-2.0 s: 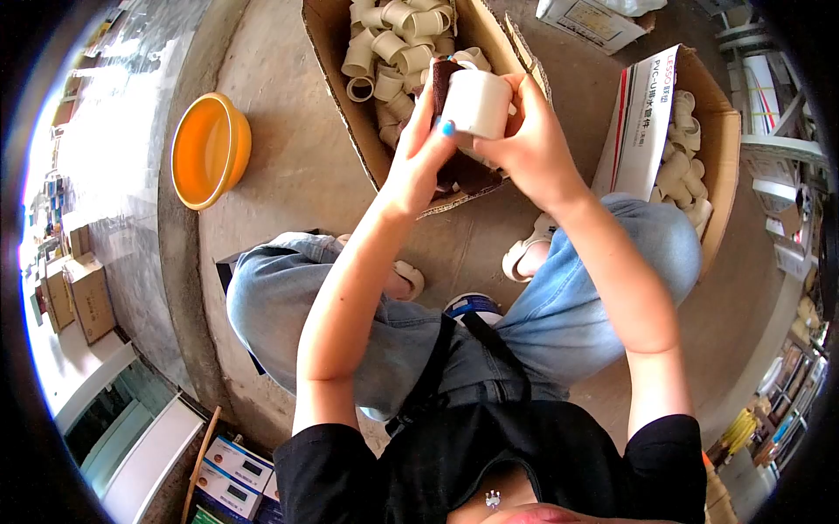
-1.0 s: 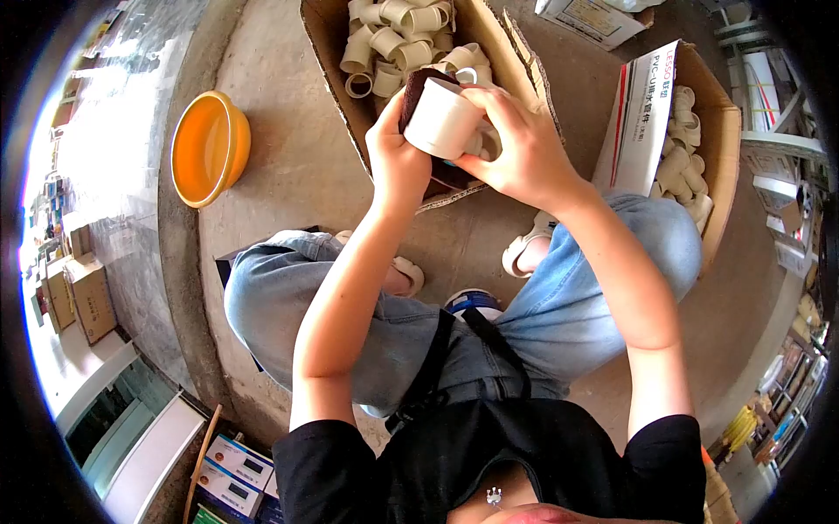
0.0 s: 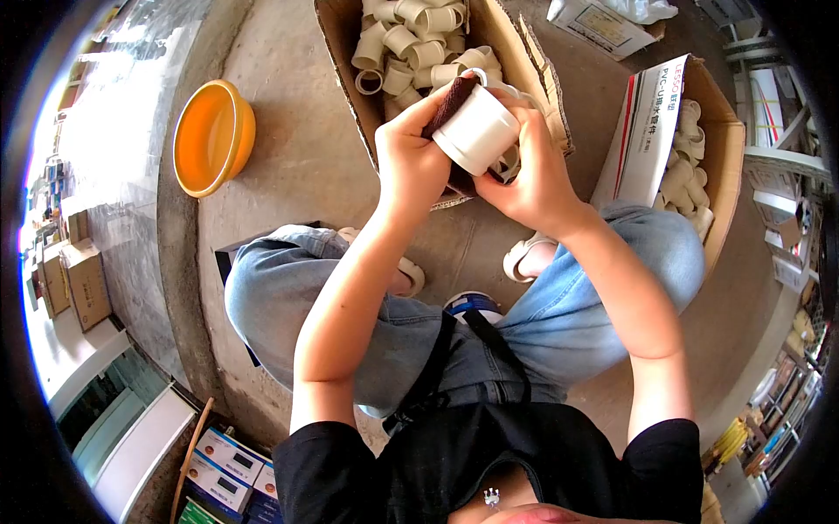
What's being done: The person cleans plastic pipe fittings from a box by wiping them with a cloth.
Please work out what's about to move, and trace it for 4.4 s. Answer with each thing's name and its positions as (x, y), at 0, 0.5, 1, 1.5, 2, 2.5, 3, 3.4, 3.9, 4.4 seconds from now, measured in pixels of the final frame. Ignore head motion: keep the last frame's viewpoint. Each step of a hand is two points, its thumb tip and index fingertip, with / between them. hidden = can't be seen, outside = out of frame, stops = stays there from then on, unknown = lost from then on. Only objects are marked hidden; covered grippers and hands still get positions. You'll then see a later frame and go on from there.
white plastic pipe fitting: (476, 130) (487, 141) (478, 127) (492, 149) (484, 129) (484, 129) (485, 128) (483, 130) (482, 133) (477, 114)
dark maroon cloth: (450, 105) (401, 127) (448, 103) (395, 135) (458, 102) (406, 127) (460, 103) (414, 114) (458, 104) (446, 93)
left hand: (460, 119)/(465, 82) (483, 148)/(501, 118) (470, 127)/(473, 80) (484, 147)/(503, 114) (480, 119)/(484, 86) (486, 145)/(514, 111) (480, 120)/(486, 97) (479, 135)/(505, 106) (482, 121)/(477, 91) (452, 111)/(449, 78)
right hand: (475, 167)/(494, 105) (467, 179)/(488, 122) (481, 166)/(495, 99) (466, 172)/(492, 113) (484, 164)/(505, 92) (470, 168)/(495, 106) (481, 163)/(504, 82) (463, 171)/(491, 97) (466, 165)/(500, 116) (465, 162)/(492, 73)

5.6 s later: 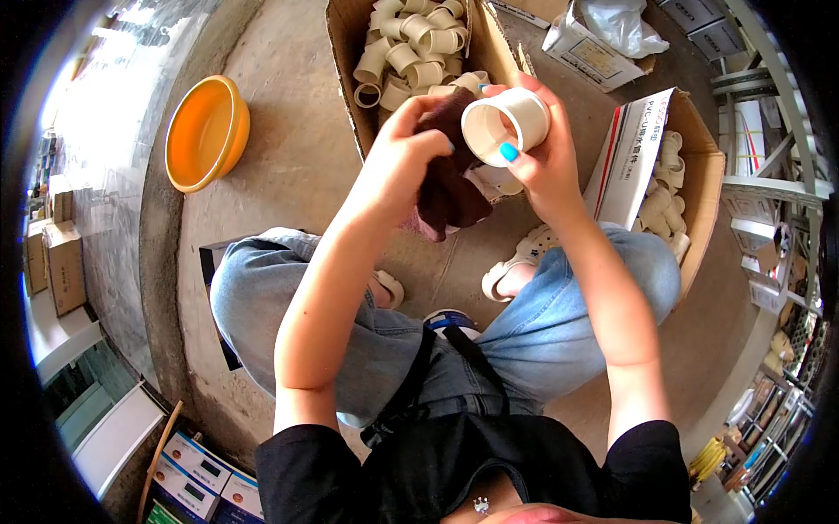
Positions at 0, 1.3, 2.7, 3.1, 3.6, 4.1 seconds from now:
white plastic pipe fitting: (505, 126) (509, 125) (509, 123) (523, 143) (533, 142) (500, 147)
dark maroon cloth: (448, 170) (428, 132) (463, 146) (435, 135) (494, 177) (434, 143)
left hand: (447, 144)/(456, 106) (487, 172)/(491, 155) (489, 171)/(494, 150) (484, 181)/(498, 162) (524, 190)/(520, 171) (486, 180)/(489, 166)
right hand: (495, 150)/(516, 77) (490, 145)/(511, 92) (489, 152)/(521, 84) (541, 91)/(499, 116) (569, 128)/(544, 111) (518, 102)/(486, 129)

